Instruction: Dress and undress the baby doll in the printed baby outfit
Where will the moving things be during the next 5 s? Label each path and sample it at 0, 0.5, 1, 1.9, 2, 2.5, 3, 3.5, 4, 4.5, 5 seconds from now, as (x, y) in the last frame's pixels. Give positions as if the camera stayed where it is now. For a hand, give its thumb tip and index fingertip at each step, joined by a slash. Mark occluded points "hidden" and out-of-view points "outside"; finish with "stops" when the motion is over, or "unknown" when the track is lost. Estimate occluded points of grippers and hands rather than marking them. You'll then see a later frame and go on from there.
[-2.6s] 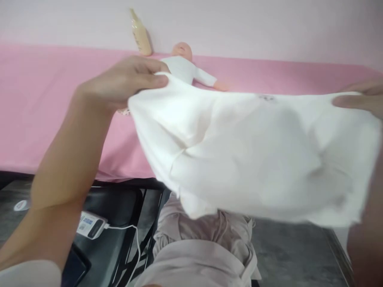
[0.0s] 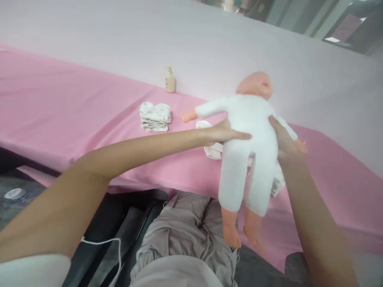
baby doll: (250, 128) (240, 139) (237, 135) (241, 132) (243, 131) (244, 126) (243, 124) (241, 128) (242, 130) (242, 133) (241, 139)
printed baby shirt: (212, 147) (212, 147) (212, 147) (214, 135) (214, 139) (212, 140) (212, 136) (217, 123) (220, 115) (217, 132) (216, 130)
left hand: (255, 138)/(251, 124) (240, 150)/(239, 141) (238, 151)/(238, 153) (212, 116)/(210, 118) (216, 135)/(211, 129) (209, 127)/(202, 125) (206, 124)/(204, 123) (221, 111)/(219, 113) (231, 136)/(229, 134) (212, 133)/(213, 131) (218, 124)/(217, 126)
right hand: (267, 118)/(255, 119) (251, 140)/(245, 144) (244, 136)/(248, 138) (223, 124)/(226, 120) (222, 123)/(226, 120) (221, 124)/(220, 122) (220, 124)/(221, 123) (214, 126)/(218, 126) unknown

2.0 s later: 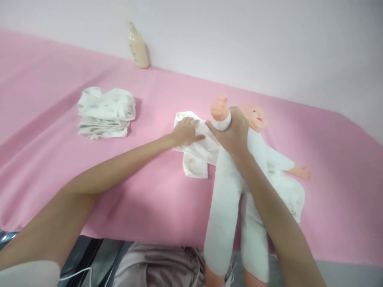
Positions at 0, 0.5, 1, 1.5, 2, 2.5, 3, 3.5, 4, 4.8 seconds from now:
baby doll: (247, 158) (248, 154) (248, 153) (244, 151) (244, 152) (245, 153) (238, 158) (239, 157) (238, 156) (215, 152)
printed baby shirt: (199, 147) (197, 147) (196, 143) (191, 141) (192, 135) (199, 146) (192, 143) (192, 148) (188, 138) hidden
left hand: (204, 135)/(199, 125) (195, 124)/(187, 119) (190, 118)/(187, 117) (206, 103)/(203, 106) (224, 154)/(220, 154) (195, 138)/(198, 134) (204, 125)/(204, 126) (205, 135)/(196, 134) (205, 112)/(202, 118) unknown
right hand: (211, 122)/(217, 115) (208, 125)/(208, 121) (206, 127)/(208, 125) (199, 127)/(205, 127) unknown

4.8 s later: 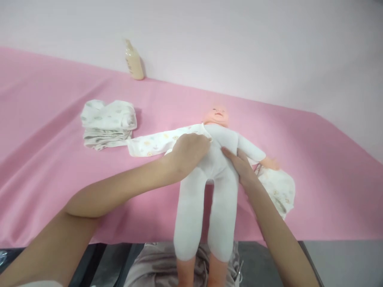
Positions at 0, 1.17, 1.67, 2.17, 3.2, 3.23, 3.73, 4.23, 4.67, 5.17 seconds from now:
baby doll: (214, 153) (214, 150) (227, 155) (227, 155) (214, 157) (214, 157) (211, 157) (213, 160) (214, 156) (214, 156)
printed baby shirt: hidden hidden hidden (179, 157) (241, 148) (241, 148) (244, 148) (244, 136) (202, 141) (202, 151)

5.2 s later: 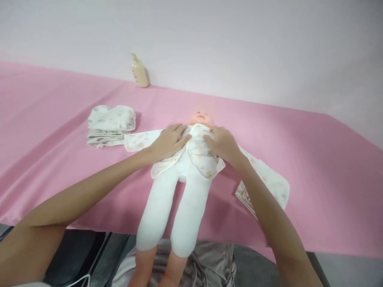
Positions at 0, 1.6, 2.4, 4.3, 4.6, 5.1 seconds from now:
printed baby shirt: (193, 151) (170, 134) stops
left hand: (191, 135)/(189, 129) (149, 116)/(151, 112) (182, 170)/(173, 140) outside unknown
right hand: (205, 136)/(208, 133) (269, 137)/(272, 132) (146, 273)/(164, 226) unknown

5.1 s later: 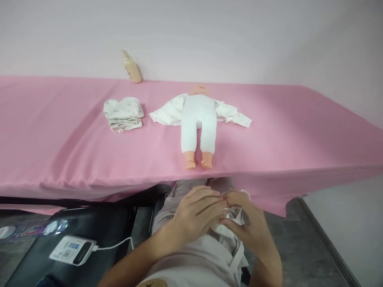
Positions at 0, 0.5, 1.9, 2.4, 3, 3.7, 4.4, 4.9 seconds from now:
printed baby pants: (232, 217) (220, 218) (228, 247) (216, 231) (210, 218) (229, 209) (191, 145) (194, 148)
left hand: (223, 211)/(230, 206) (221, 230)/(212, 227) outside/(202, 258) (210, 224)/(209, 213) (197, 228)/(203, 217) (191, 152)/(200, 149) unknown
right hand: (225, 210)/(226, 206) (222, 223)/(224, 227) (238, 254)/(221, 236) (230, 226)/(219, 209) (218, 239)/(217, 224) (234, 217)/(236, 199) (190, 127)/(184, 121) (200, 134)/(201, 130)

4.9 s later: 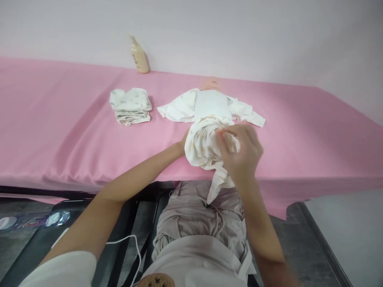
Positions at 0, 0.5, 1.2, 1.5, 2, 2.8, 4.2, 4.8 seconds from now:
printed baby pants: (208, 147) (201, 149) (203, 149) (200, 147) (201, 145) (200, 146) (201, 140) (201, 141)
right hand: (222, 134)/(222, 129) (201, 144)/(201, 135) (213, 140)/(214, 129) (202, 131)/(202, 132) (210, 115)/(201, 123) (207, 118)/(207, 118) (208, 123)/(205, 120) (206, 130)/(201, 121)

